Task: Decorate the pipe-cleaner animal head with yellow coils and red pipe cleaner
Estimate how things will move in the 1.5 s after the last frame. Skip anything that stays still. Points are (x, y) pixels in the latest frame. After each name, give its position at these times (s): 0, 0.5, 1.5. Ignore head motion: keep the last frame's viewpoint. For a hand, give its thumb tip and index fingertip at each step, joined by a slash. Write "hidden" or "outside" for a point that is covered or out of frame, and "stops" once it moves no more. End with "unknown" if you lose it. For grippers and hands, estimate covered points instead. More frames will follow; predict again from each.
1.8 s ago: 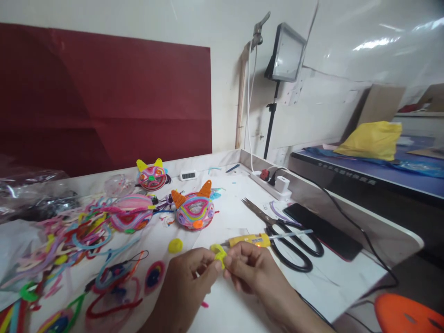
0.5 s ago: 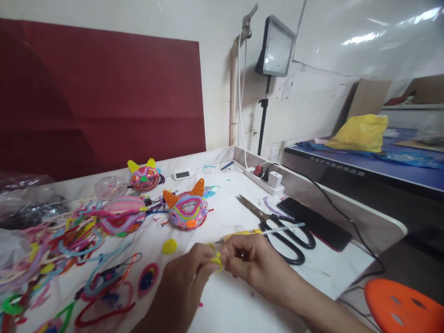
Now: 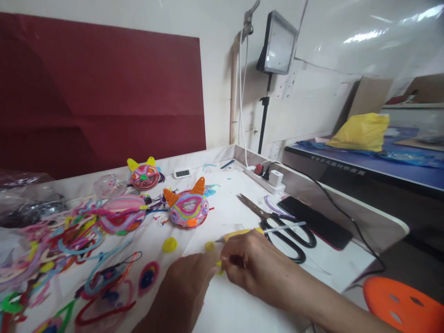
right hand: (232, 263)/(226, 280) (225, 268)/(223, 282) (220, 267)/(220, 282)

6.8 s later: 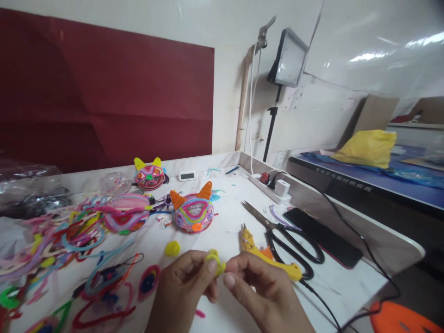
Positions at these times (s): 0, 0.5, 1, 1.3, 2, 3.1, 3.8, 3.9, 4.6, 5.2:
yellow pipe-cleaner coil: (216, 265) (215, 266) (219, 269) (220, 271) (220, 273) (224, 280) (225, 281) (224, 287) (224, 290) (222, 290)
left hand: (218, 258)/(217, 270) (219, 260)/(215, 271) (217, 267)/(218, 276) (217, 267)/(220, 280) (218, 267)/(220, 283) (224, 266)/(225, 284) (221, 266)/(219, 290) (221, 267)/(219, 290) (224, 270)/(219, 293) (222, 269)/(218, 286)
right hand: (221, 273)/(224, 283) (220, 265)/(227, 278) (225, 275)/(231, 281) (231, 279)/(233, 286) (234, 281)/(232, 292) (241, 292)/(236, 295) (240, 288)/(237, 291) (240, 292)/(237, 293) (239, 295)/(238, 294) (235, 293)/(233, 292)

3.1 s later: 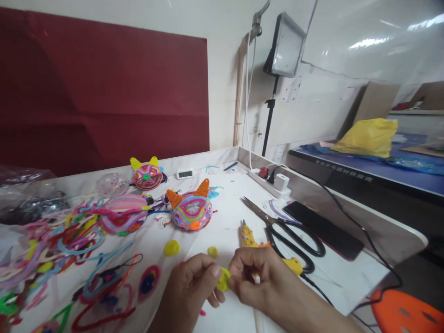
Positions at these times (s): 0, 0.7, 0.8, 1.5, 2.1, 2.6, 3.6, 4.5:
yellow pipe-cleaner coil: (223, 278) (224, 280) (223, 285) (223, 288) (221, 288) (218, 281) (214, 282) (217, 269)
left hand: (222, 265)/(223, 282) (219, 265)/(218, 289) (219, 266)/(218, 288) (223, 268)/(218, 292) (220, 268)/(217, 285) (217, 268)/(216, 280) (213, 257)/(214, 273) (213, 254)/(214, 272)
right hand: (240, 290)/(235, 294) (239, 287)/(236, 290) (239, 290)/(236, 292) (238, 293)/(236, 292) (234, 290)/(232, 290) (231, 284)/(229, 287) (212, 281)/(222, 289) (222, 267)/(230, 272)

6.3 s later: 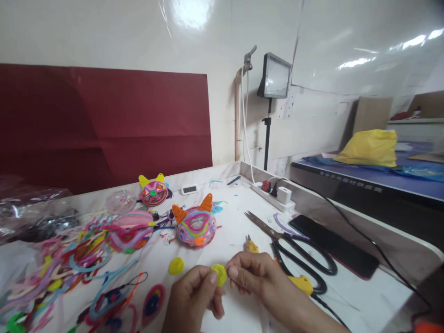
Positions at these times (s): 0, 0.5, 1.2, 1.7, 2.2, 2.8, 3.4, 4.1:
yellow pipe-cleaner coil: (219, 275) (220, 275) (225, 282) (224, 280) (226, 292) (227, 295) (227, 298) (225, 286)
left hand: (218, 269)/(220, 292) (219, 269)/(219, 292) (223, 277)/(223, 299) (225, 276)/(223, 298) (222, 281)/(224, 290) (224, 286)/(226, 293) (227, 286)/(225, 298) (226, 274)/(220, 289)
right hand: (224, 268)/(229, 285) (230, 272)/(232, 283) (232, 274)/(222, 274) (228, 276)/(235, 294) (235, 295)/(238, 299) (233, 288)/(236, 302) (229, 294)/(237, 313) (242, 274)/(235, 279)

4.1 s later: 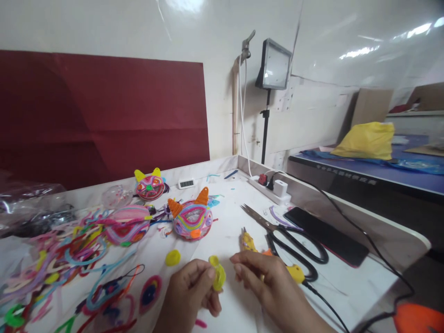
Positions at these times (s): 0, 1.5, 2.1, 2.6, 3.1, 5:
yellow pipe-cleaner coil: (219, 277) (210, 257) (218, 244) (201, 221) (175, 199) (185, 241)
yellow hot glue gun: (250, 246) (256, 260) (259, 256) (252, 256) hidden hidden
pipe-cleaner animal head with orange ears: (192, 220) (192, 220) (192, 220) (192, 220) (192, 220) (186, 229)
left hand: (220, 265)/(215, 279) (212, 251)/(204, 259) (222, 243)/(210, 248) (196, 224)/(194, 226) (170, 201)/(168, 205) (174, 250)/(183, 239)
right hand: (236, 265)/(229, 270) (275, 264)/(263, 268) (258, 263)/(250, 262) (259, 262)/(252, 248) unknown

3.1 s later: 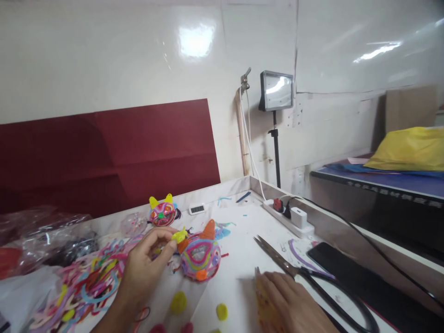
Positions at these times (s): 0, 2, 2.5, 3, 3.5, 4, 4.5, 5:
yellow pipe-cleaner coil: (179, 238) (191, 283) (189, 282) (189, 281) (189, 283) stops
yellow hot glue gun: hidden hidden hidden (241, 258) (229, 254) (219, 251) stops
pipe-cleaner animal head with orange ears: (200, 258) (193, 266) (193, 265) (193, 263) (193, 266) stops
left hand: (174, 241)/(173, 244) (180, 294)/(189, 281) (178, 292)/(186, 280) (178, 292)/(185, 277) (184, 299)/(187, 279) (178, 289)/(188, 278) stops

